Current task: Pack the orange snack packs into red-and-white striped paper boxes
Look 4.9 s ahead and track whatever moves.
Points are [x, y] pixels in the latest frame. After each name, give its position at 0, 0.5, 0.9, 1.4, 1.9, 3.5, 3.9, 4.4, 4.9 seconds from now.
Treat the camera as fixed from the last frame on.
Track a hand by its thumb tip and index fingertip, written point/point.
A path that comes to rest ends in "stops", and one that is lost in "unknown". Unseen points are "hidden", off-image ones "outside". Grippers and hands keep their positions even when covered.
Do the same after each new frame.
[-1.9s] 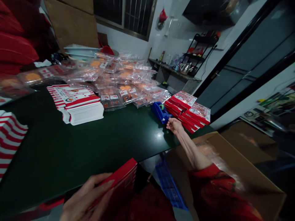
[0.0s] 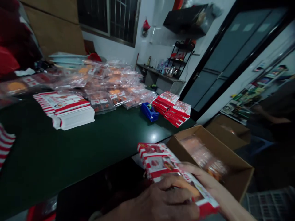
red-and-white striped paper box: [173, 175] [177, 142] [179, 125] [181, 109] stops
red-and-white striped paper box: hidden hidden [64, 103] [73, 110] [118, 134] [121, 187] [100, 181] [107, 182] [106, 187]
left hand: outside [85, 134]/[85, 130] [71, 111]/[68, 107] [81, 126]/[80, 128] [119, 150]/[119, 163] [115, 194]/[119, 191] [85, 166]/[93, 157] [88, 173]/[71, 159] [82, 181]/[83, 167]

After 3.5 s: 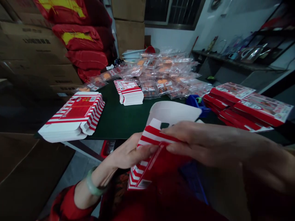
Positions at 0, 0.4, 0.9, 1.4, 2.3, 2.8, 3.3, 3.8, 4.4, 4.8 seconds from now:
red-and-white striped paper box: [159, 147] [143, 141] [146, 146] [145, 147] [145, 146] [141, 148] [141, 150] [142, 152] [138, 153] [137, 151]
left hand: [155, 148]/[156, 150] [135, 126]/[139, 125] [136, 133]/[127, 121] [132, 136]/[133, 128] [131, 135]/[137, 137] [142, 135]/[142, 135] [139, 137]/[141, 142] [130, 147]/[142, 141] [136, 140]/[138, 145] [129, 142]/[129, 138]

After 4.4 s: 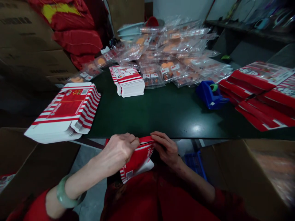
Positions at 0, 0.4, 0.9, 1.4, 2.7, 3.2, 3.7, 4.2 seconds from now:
red-and-white striped paper box: [138, 158] [136, 155] [134, 157] [133, 154] hidden hidden [147, 144] [178, 154]
left hand: [135, 143]/[138, 148] [127, 146]/[126, 141] [122, 145]/[123, 146] [120, 144]/[123, 148] unknown
right hand: [155, 143]/[150, 137] [157, 141]/[154, 137] [154, 145]/[153, 140] [153, 143]/[152, 139] [227, 82]/[227, 84] unknown

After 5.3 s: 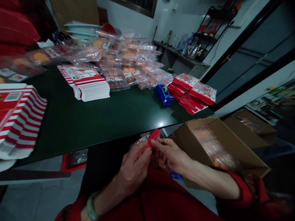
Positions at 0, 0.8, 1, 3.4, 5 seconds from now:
red-and-white striped paper box: [148, 144] [114, 139] [120, 140] [100, 141] [119, 165]
clear pack of orange snacks: hidden hidden hidden [148, 96] [123, 128]
left hand: [147, 153]/[151, 149] [66, 132]/[65, 131] [78, 138]/[68, 129] [104, 150]/[72, 121] [119, 178]/[114, 134]
right hand: [151, 140]/[155, 151] [150, 140]/[147, 142] [147, 137]/[144, 135] [155, 98]/[157, 96] [123, 119]/[129, 116]

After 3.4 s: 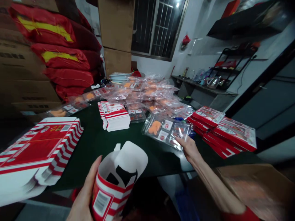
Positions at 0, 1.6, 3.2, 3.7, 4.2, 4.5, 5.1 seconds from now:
red-and-white striped paper box: [115, 184] outside hidden outside outside outside outside
clear pack of orange snacks: [167, 131] [138, 163] [144, 162] [152, 148] [166, 186] [169, 210] outside
left hand: [117, 198]/[98, 158] outside/[129, 173] unknown
right hand: [174, 135]/[176, 132] [140, 153]/[145, 150] [140, 157]/[133, 140] [158, 141]/[152, 130] [169, 177]/[156, 173] [168, 201]/[156, 204] outside

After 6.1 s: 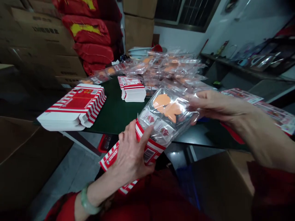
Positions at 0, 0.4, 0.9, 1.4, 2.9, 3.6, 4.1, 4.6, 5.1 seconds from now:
red-and-white striped paper box: [134, 153] [131, 154] [131, 147] [138, 150] [131, 147] [139, 147] [141, 150] [141, 148] [140, 146]
clear pack of orange snacks: [166, 117] [142, 133] [136, 126] hidden [132, 137] [140, 140] [142, 142] [144, 137] [143, 128]
left hand: [150, 160]/[151, 127] [149, 161]/[144, 136] [131, 142]/[126, 136] [132, 150]/[131, 142] [127, 145]/[119, 138] [133, 146]/[128, 139] [135, 149]/[129, 141] [132, 140]/[129, 129] [132, 133]/[132, 123]
right hand: [186, 98]/[175, 108] [154, 139]/[156, 142] [148, 134]/[145, 136] [146, 142]/[133, 142] [149, 135]/[142, 131] [159, 145]/[154, 146] [155, 152]/[147, 150] [157, 145]/[153, 138] [156, 133]/[159, 127]

